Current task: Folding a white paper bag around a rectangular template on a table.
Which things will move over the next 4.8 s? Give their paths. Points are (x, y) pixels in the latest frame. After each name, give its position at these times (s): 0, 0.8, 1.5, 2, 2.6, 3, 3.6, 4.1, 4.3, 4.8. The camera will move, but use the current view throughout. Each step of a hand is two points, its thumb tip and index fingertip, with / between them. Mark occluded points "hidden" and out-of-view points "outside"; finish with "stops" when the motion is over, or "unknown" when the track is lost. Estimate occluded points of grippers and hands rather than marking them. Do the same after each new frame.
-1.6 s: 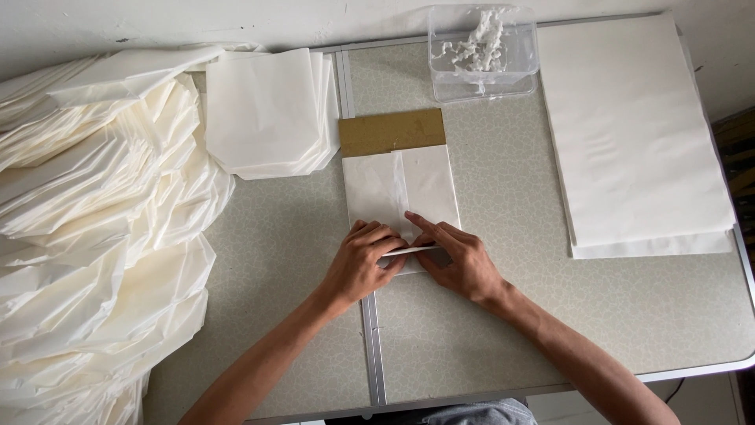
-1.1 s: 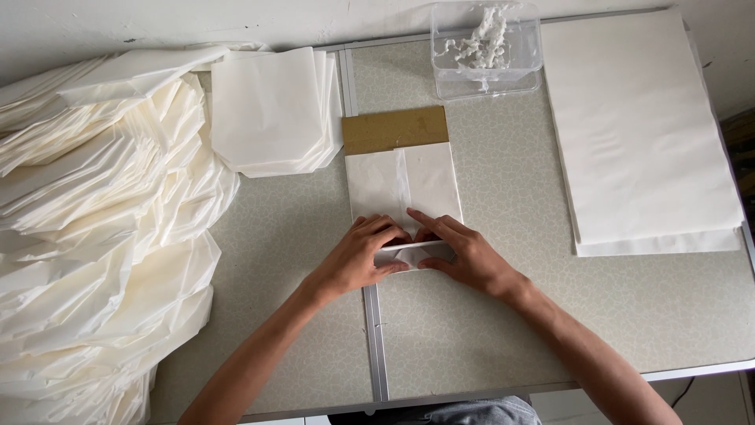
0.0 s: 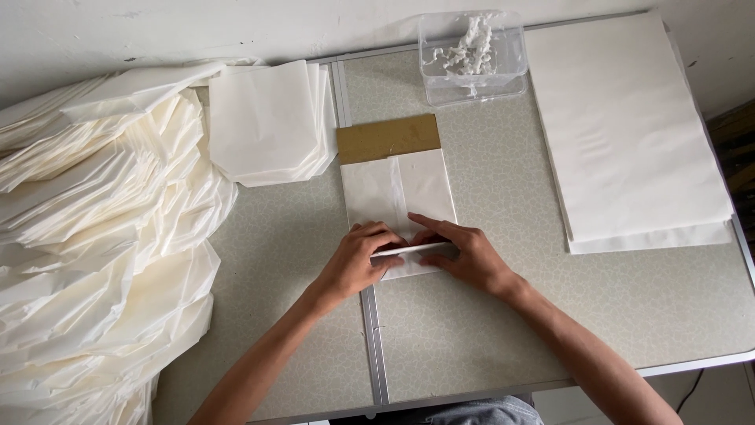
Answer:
left hand: (407, 262)/(404, 247) (394, 257)/(402, 245) (400, 255)/(402, 247) (408, 255)/(406, 247) (408, 254)/(405, 248) (402, 258)/(405, 247) (378, 284)/(399, 248) (357, 265)/(400, 248) (345, 259)/(397, 247) (375, 240)/(394, 229)
right hand: (423, 265)/(414, 215) (426, 260)/(411, 209) (424, 256)/(406, 214) (421, 256)/(408, 214) (419, 256)/(403, 219) (419, 256)/(406, 217) (437, 270)/(411, 223) (455, 253)/(417, 220) (464, 253)/(421, 219) (460, 247)/(428, 214)

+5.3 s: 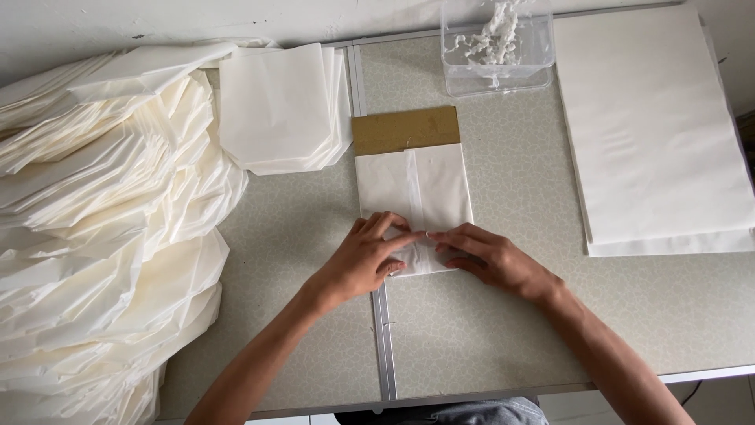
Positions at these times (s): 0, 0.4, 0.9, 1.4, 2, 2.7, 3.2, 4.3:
white paper bag: (415, 208) (417, 209) (416, 207) (418, 214) (404, 230) (400, 184) (409, 193) (550, 147)
brown cardboard template: (406, 130) (406, 130) (406, 130) (406, 130) (399, 147) (315, 167) (319, 198) (372, 184)
left hand: (404, 267)/(420, 238) (402, 271)/(407, 214) (425, 279)/(420, 246) (383, 274)/(374, 274) (377, 222)/(328, 192) (352, 226)/(336, 199) (340, 209)/(334, 217) (336, 189)/(301, 165)
right hand: (448, 265)/(428, 234) (445, 264)/(440, 203) (438, 261)/(430, 230) (476, 255)/(468, 219) (469, 229)/(466, 198) (459, 207)/(502, 142) (484, 185)/(512, 135) (607, 145)/(679, 93)

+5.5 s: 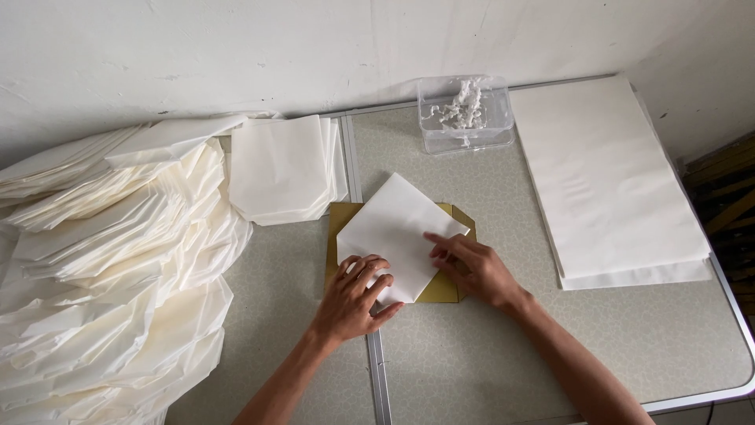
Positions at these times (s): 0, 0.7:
left hand: (401, 304)/(389, 286) (388, 295)/(394, 294)
right hand: (439, 264)/(427, 237) (422, 271)/(418, 259)

